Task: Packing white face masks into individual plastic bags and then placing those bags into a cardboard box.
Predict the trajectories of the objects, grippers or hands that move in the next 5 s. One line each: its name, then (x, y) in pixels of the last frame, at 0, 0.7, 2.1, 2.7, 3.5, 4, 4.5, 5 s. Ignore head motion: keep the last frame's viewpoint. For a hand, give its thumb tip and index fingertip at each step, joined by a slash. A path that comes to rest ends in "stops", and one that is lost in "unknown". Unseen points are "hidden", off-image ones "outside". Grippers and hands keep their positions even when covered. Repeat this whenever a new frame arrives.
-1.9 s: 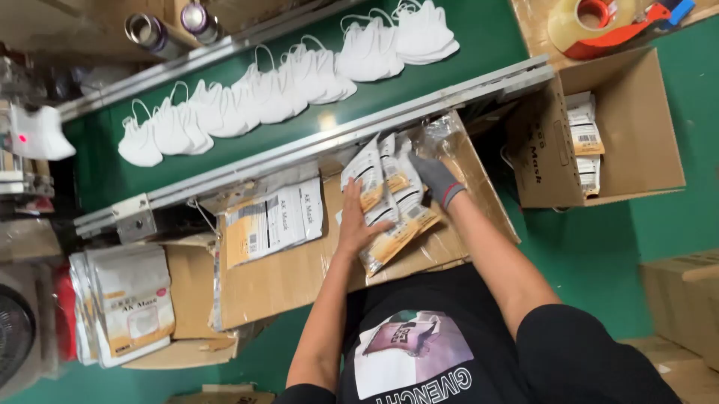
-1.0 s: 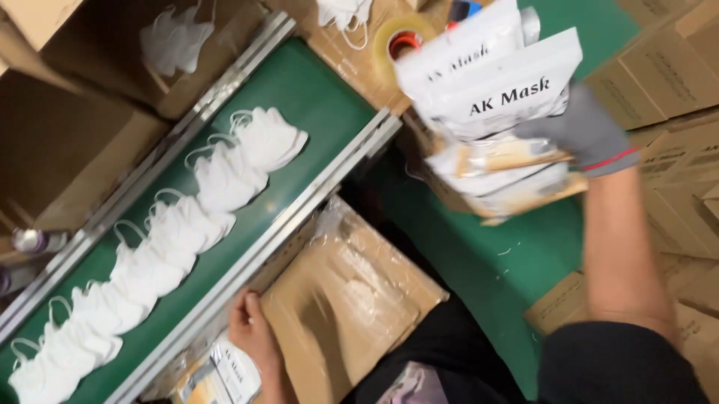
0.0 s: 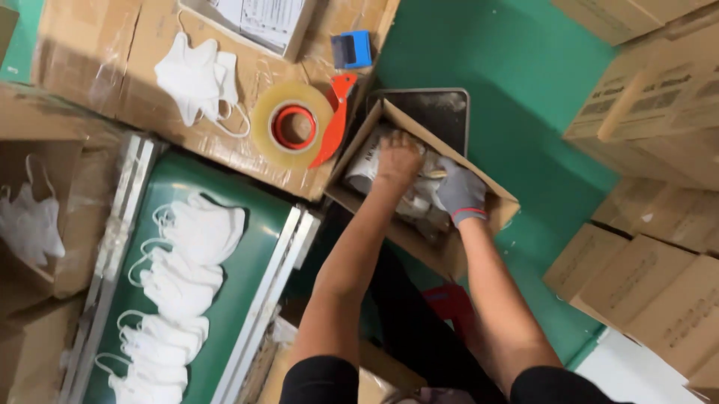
bunch of filled AK Mask bags: (410, 189) (423, 204) (367, 161) stops
stack of white face masks: (188, 267) (188, 267) (165, 178) (192, 204) (177, 240) (204, 302) (198, 326) (172, 301)
left hand: (411, 171)/(407, 140) (424, 186)/(419, 157) (179, 291)/(154, 287) (224, 343)/(203, 347) (180, 286)/(182, 287) (199, 343)/(150, 349) (200, 365)/(137, 375) (217, 384)/outside
right hand: (427, 177)/(433, 162) (435, 171)/(437, 160) (146, 174)/(144, 116) (181, 222)/(175, 180) (185, 241)/(184, 219) (179, 331)/(162, 312) (213, 340)/(163, 343) (222, 345)/(188, 328)

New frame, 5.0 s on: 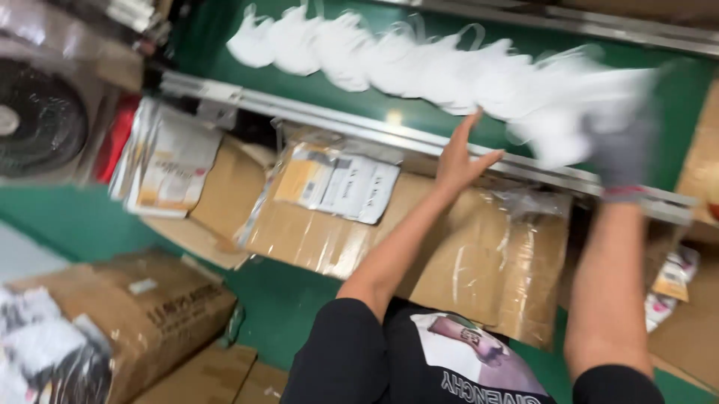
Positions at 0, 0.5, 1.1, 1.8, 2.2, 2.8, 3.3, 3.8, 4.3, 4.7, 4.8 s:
stack of white face masks: (567, 118) (424, 175) (397, 193) hidden hidden hidden hidden hidden hidden hidden hidden
white and orange AK Mask bag: (337, 184) (317, 196) (347, 194) (391, 155) (386, 215) (432, 203) (485, 219) stops
stack of white face masks: (461, 74) (461, 74) (461, 74) (461, 74) (461, 74) (461, 74) (461, 74) (507, 32) (451, 39) (462, 74) (469, 70)
left hand: (498, 164)/(480, 118) (349, 186)/(349, 187) (367, 189)/(366, 190) (418, 185)/(415, 163) (397, 184)/(402, 172) (427, 167)/(422, 169) (421, 107)/(415, 97) (425, 72)/(403, 61) (430, 93)/(422, 72) (440, 96)/(423, 80) (447, 102)/(429, 81)
right hand: (494, 156)/(512, 124) (431, 180)/(443, 161) (406, 206)/(402, 192) (413, 165)/(415, 142) (410, 193)/(407, 186) (429, 178)/(430, 174) (644, 109)/(676, 124) (498, 70)/(511, 61) (472, 88)/(494, 35) (466, 101)/(481, 74) (451, 114)/(462, 85)

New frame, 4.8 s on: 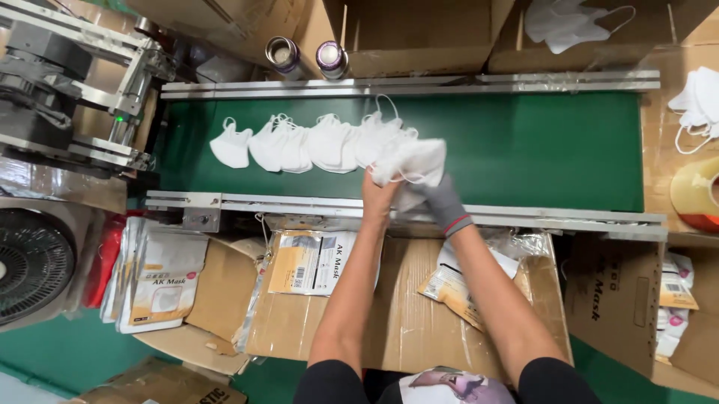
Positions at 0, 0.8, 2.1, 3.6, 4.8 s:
stack of white face masks: (410, 163) (478, 137) (390, 235) (412, 284) hidden
white and orange AK Mask bag: (318, 264) (314, 250) (311, 255) (369, 255) (401, 298)
left hand: (404, 175)/(386, 156) (328, 260)/(330, 260) (320, 247)/(322, 244) (411, 282)/(403, 278) (384, 258)/(384, 256)
right hand: (410, 185)/(416, 156) (415, 175)/(422, 145) (400, 236)/(400, 218) (414, 252)/(416, 241) (410, 272)/(414, 262)

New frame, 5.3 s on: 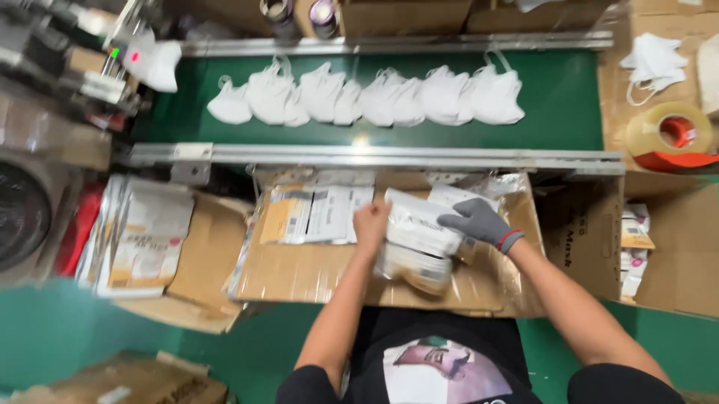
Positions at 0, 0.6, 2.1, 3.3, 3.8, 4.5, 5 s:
white and orange AK Mask bag: (418, 239) (457, 255) stops
stack of white face masks: (444, 97) (425, 109) (359, 126) (366, 190) (386, 207) (375, 219) (396, 202)
white and orange AK Mask bag: (315, 215) (315, 215) (315, 215) (315, 215) (314, 225) (332, 216) (401, 152)
left hand: (389, 204)/(383, 213) (425, 139)/(408, 123) (367, 144)/(331, 100) (375, 200)/(369, 181) (339, 217)/(338, 216) (343, 221)/(342, 217) (389, 204)/(377, 199)
right hand: (442, 226)/(456, 228) (426, 111)/(448, 108) (381, 147)/(370, 112) (378, 204)/(374, 180) (395, 208)/(397, 194) (385, 217)/(386, 213) (410, 190)/(412, 173)

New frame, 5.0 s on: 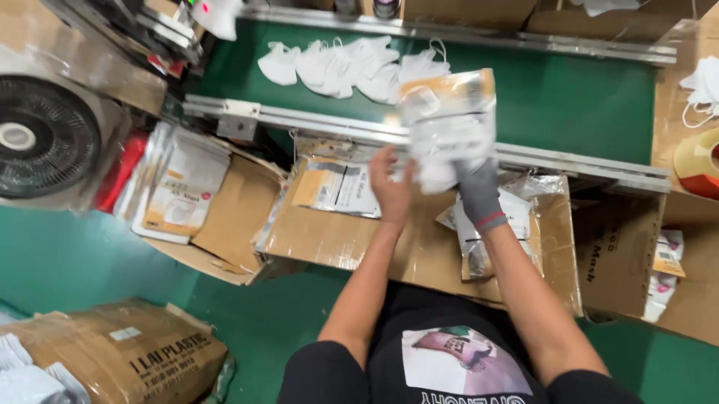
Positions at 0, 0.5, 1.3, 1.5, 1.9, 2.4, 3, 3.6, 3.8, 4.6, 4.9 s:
white and orange AK Mask bag: (449, 121) (436, 171) (435, 179) (425, 185) (410, 181) (474, 214) stops
stack of white face masks: (373, 71) (373, 71) (373, 71) (373, 71) (373, 71) (373, 71) (466, 52) (426, 64) (424, 43) (385, 76) (413, 97)
left hand: (434, 168)/(423, 162) (420, 174)/(405, 163) (434, 147)/(427, 151) (428, 152)/(423, 155) (383, 141)/(384, 143) (392, 144)/(384, 136) (377, 103)/(363, 95) (376, 92)/(374, 94) (429, 117)/(424, 103) (376, 107)/(368, 99) (394, 131)/(390, 120)
right hand: (453, 161)/(456, 146) (430, 184)/(430, 167) (432, 164)/(434, 165) (434, 180)/(432, 175) (460, 225)/(458, 224) (512, 185)/(527, 174) (467, 74)/(470, 74) (424, 94)/(430, 89) (428, 86)/(432, 79) (448, 71)/(447, 65) (429, 77)/(427, 78)

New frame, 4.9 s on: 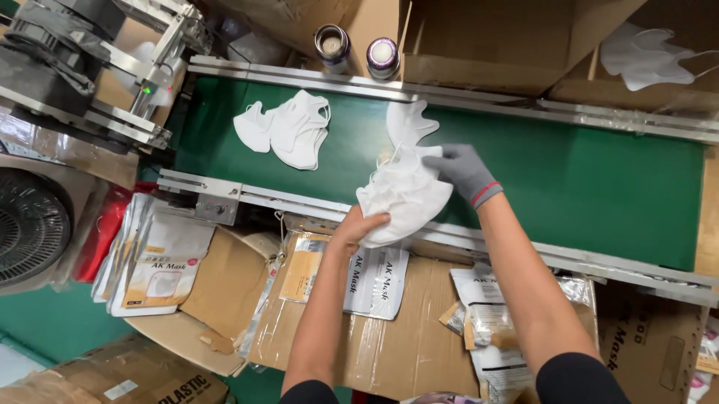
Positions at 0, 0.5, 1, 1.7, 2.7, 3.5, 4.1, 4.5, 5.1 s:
stack of white face masks: (404, 196) (386, 169) (353, 174) (375, 186) (377, 242) (372, 336) (382, 395) outside hidden
white and orange AK Mask bag: (346, 276) (346, 276) (346, 276) (346, 276) (346, 276) (337, 278) (357, 279) (398, 297) (443, 317)
left hand: (386, 218)/(383, 197) (386, 197)/(377, 176) (367, 197)/(354, 181) (392, 204)/(370, 173) (406, 215)/(393, 178) (360, 273)/(361, 273) (366, 286)/(367, 287) (433, 318)/(423, 316) (435, 327)/(427, 311)
right hand: (426, 162)/(423, 159) (418, 187)/(417, 157) (404, 140)/(431, 124) (391, 194)/(388, 171) (412, 213)/(427, 163) (422, 236)/(428, 214) (408, 298)/(409, 281) (433, 296)/(439, 273) (457, 304)/(454, 282)

